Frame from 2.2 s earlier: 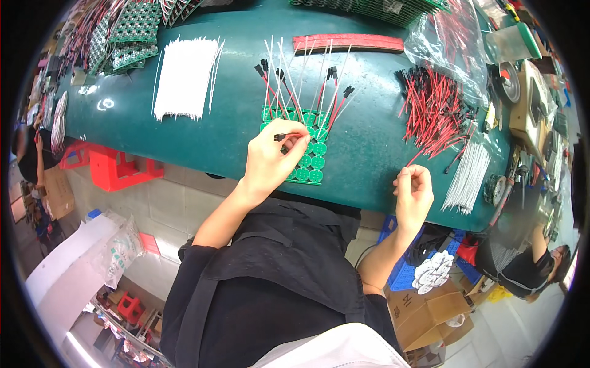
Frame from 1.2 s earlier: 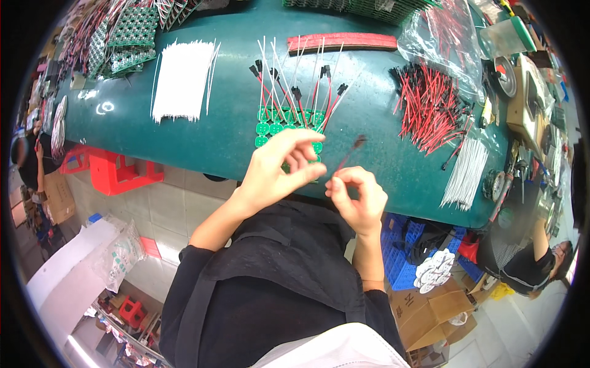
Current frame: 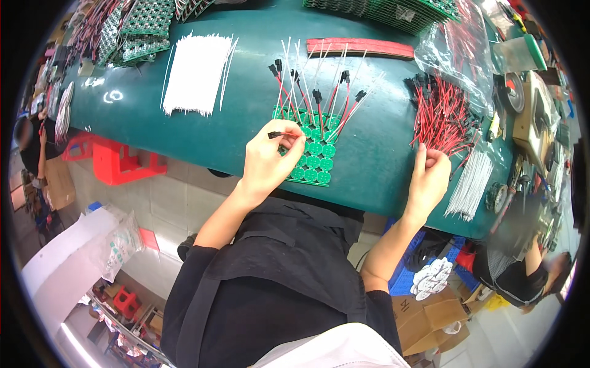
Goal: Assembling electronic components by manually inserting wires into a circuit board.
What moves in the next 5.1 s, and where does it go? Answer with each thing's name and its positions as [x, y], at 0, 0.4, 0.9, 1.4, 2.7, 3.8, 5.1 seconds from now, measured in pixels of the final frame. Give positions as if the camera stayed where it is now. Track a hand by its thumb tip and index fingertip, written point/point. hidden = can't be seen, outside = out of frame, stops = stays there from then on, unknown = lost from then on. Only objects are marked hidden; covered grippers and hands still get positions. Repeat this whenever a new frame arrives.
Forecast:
red and black connector wire: [285, 134] [286, 138] [297, 107] stops
red and black connector wire: hidden hidden [415, 164] [309, 158] [264, 140] [266, 133] [290, 106]
red and black connector wire: hidden hidden hidden hidden [432, 177] [421, 176] [392, 166]
left hand: [301, 138]/[298, 132] [301, 136]/[296, 132] [306, 133]/[292, 120] [323, 179]/[325, 172] [287, 135]/[282, 132] [287, 135]/[284, 130] [292, 132]/[283, 118]
right hand: [421, 150]/[426, 157] [421, 150]/[427, 155] [404, 183]/[404, 186] [330, 182]/[337, 179] [425, 195]/[420, 198] [388, 195]/[393, 186] [358, 188]/[361, 184]

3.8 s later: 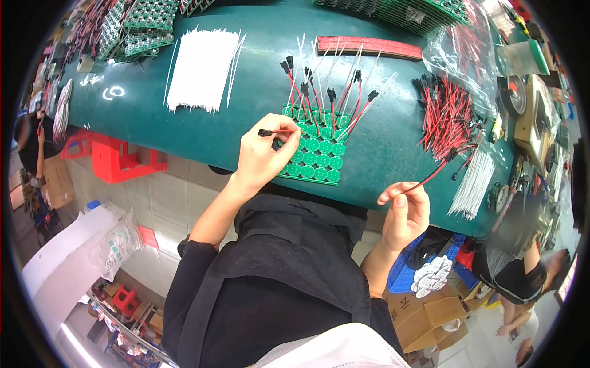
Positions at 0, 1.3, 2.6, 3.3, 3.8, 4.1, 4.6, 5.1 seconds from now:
red and black connector wire: [277, 132] [302, 104] [302, 104] hidden hidden hidden hidden hidden
red and black connector wire: [430, 177] [401, 166] [266, 130] [276, 96] hidden hidden hidden hidden
left hand: [296, 133]/[293, 128] [301, 130]/[293, 116] [283, 131]/[278, 129] [284, 126]/[277, 115] [278, 124]/[268, 117] [212, 77]/[200, 83] [205, 79]/[203, 81] [202, 76]/[199, 80]
right hand: [396, 195]/[402, 186] [367, 188]/[370, 184] [348, 160]/[350, 161] [462, 184]/[465, 182] [474, 194]/[479, 194] [479, 191]/[483, 193] [489, 196]/[485, 200] [478, 198]/[476, 191]

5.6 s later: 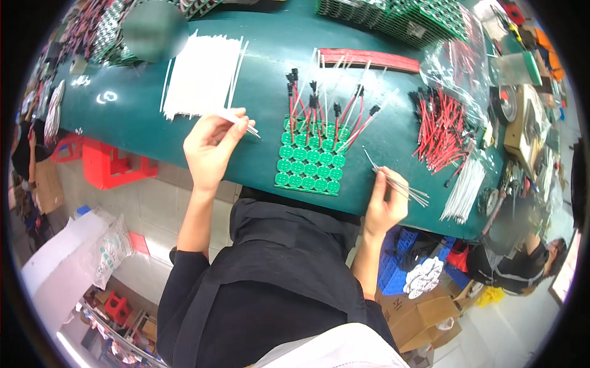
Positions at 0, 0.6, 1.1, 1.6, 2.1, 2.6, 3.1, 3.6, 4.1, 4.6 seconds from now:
bunch of white wires: [236, 121] [230, 134] [308, 176] [239, 132] [256, 135] [260, 133] [301, 126] [272, 127] [287, 134] [310, 142]
bunch of thin grey-white wires: [398, 185] [398, 180] [389, 175] [404, 169] [340, 151] [329, 145] [352, 148] [343, 147] [373, 164] [376, 170]
left hand: [242, 124]/[239, 110] [266, 149]/[267, 143] [316, 204]/[322, 196] [257, 136]/[258, 128] [277, 145]/[277, 137] [278, 146]/[278, 137] [284, 146]/[285, 134] [287, 148]/[286, 141] [289, 163]/[290, 157] [287, 174]/[289, 171]
right hand: [383, 174]/[386, 171] [376, 176]/[379, 172] [354, 181]/[357, 171] [384, 163]/[388, 161] [304, 153]/[310, 148] [298, 147]/[305, 141] [316, 149]/[323, 148] [311, 149]/[317, 147] [334, 164]/[336, 160] [338, 173]/[339, 168]

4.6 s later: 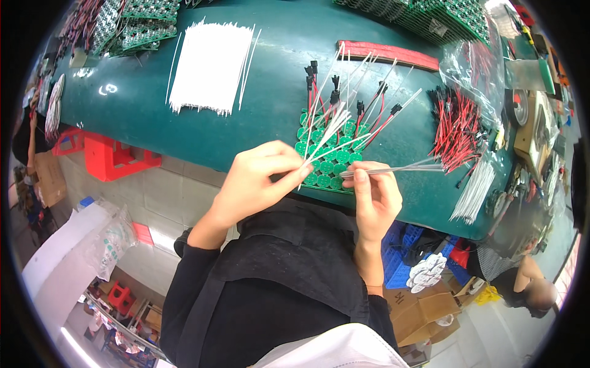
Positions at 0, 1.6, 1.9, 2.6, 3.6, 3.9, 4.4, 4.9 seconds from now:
bunch of white wires: [326, 138] [235, 137] [248, 140] [265, 142] [296, 148] [301, 149] [324, 145] [319, 144]
bunch of thin grey-white wires: [394, 169] [389, 160] [389, 159] [388, 156] [376, 150] [369, 145] [392, 151] [381, 148]
left hand: [301, 171]/[303, 168] [267, 135]/[269, 128] [272, 135]/[273, 128] [278, 135]/[281, 126] [320, 145]/[319, 139] [319, 147]/[320, 138] [322, 145]/[330, 126] [331, 150]/[335, 140]
right hand: [355, 171]/[356, 166] [345, 153]/[352, 148] [345, 153]/[352, 147] [343, 151]/[350, 146] [344, 147]/[350, 145] [338, 145]/[346, 139] [357, 147]/[364, 150] [350, 148]/[358, 147]

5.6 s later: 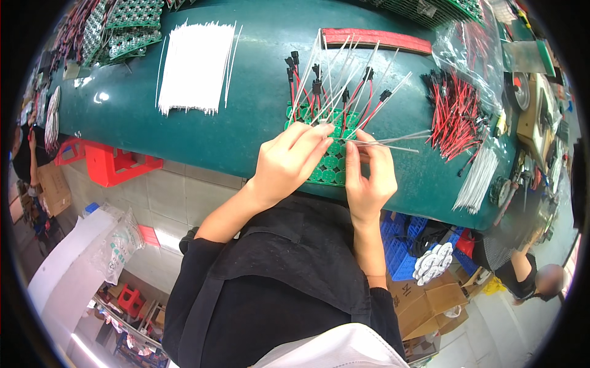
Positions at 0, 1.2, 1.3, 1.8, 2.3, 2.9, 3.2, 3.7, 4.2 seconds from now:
bunch of white wires: [318, 134] [321, 146] [321, 146] [300, 131] [296, 139] [315, 143] hidden hidden hidden
bunch of thin grey-white wires: [387, 143] [382, 136] [385, 139] [395, 163] [373, 159] hidden hidden hidden hidden
red and black connector wire: hidden hidden hidden hidden hidden hidden hidden [433, 157] [336, 168]
left hand: [324, 140]/[327, 128] [336, 154]/[334, 149] [336, 154]/[335, 148] [324, 153]/[323, 139] [319, 151]/[316, 144] [325, 151]/[326, 139] [318, 150]/[317, 118] [211, 109]/[199, 83] [333, 182]/[341, 174]
right hand: [351, 143]/[359, 136] [350, 154]/[360, 146] [353, 155]/[364, 146] [349, 161]/[357, 156] [337, 155]/[345, 153] [377, 160]/[385, 150] [430, 128]/[442, 131] [431, 174]/[428, 174] [356, 182]/[362, 180]

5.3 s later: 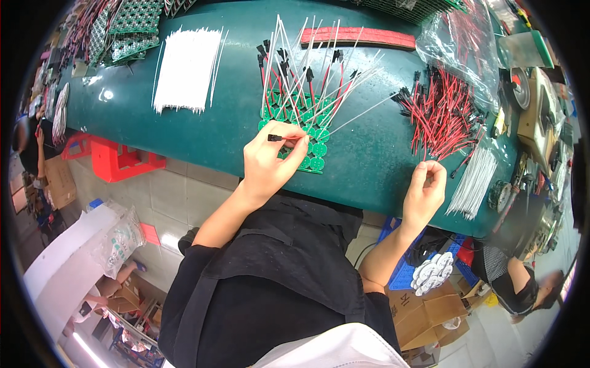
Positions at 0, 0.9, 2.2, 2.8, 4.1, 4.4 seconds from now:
red and black connector wire: [287, 138] [294, 145] [310, 112] hidden hidden hidden
red and black connector wire: [426, 149] [433, 182] [312, 152] [298, 154] [322, 116] [322, 116]
red and black connector wire: hidden hidden hidden hidden [397, 175] [318, 165]
left hand: [304, 139]/[301, 134] [304, 140]/[304, 137] [324, 169]/[324, 162] [313, 144]/[314, 141] [325, 146]/[322, 137] [326, 182]/[331, 172]
right hand: [420, 163]/[422, 166] [413, 199]/[411, 188] [335, 173]/[338, 166] [410, 151]/[414, 153] [372, 200]/[371, 189] [338, 189]/[341, 179]

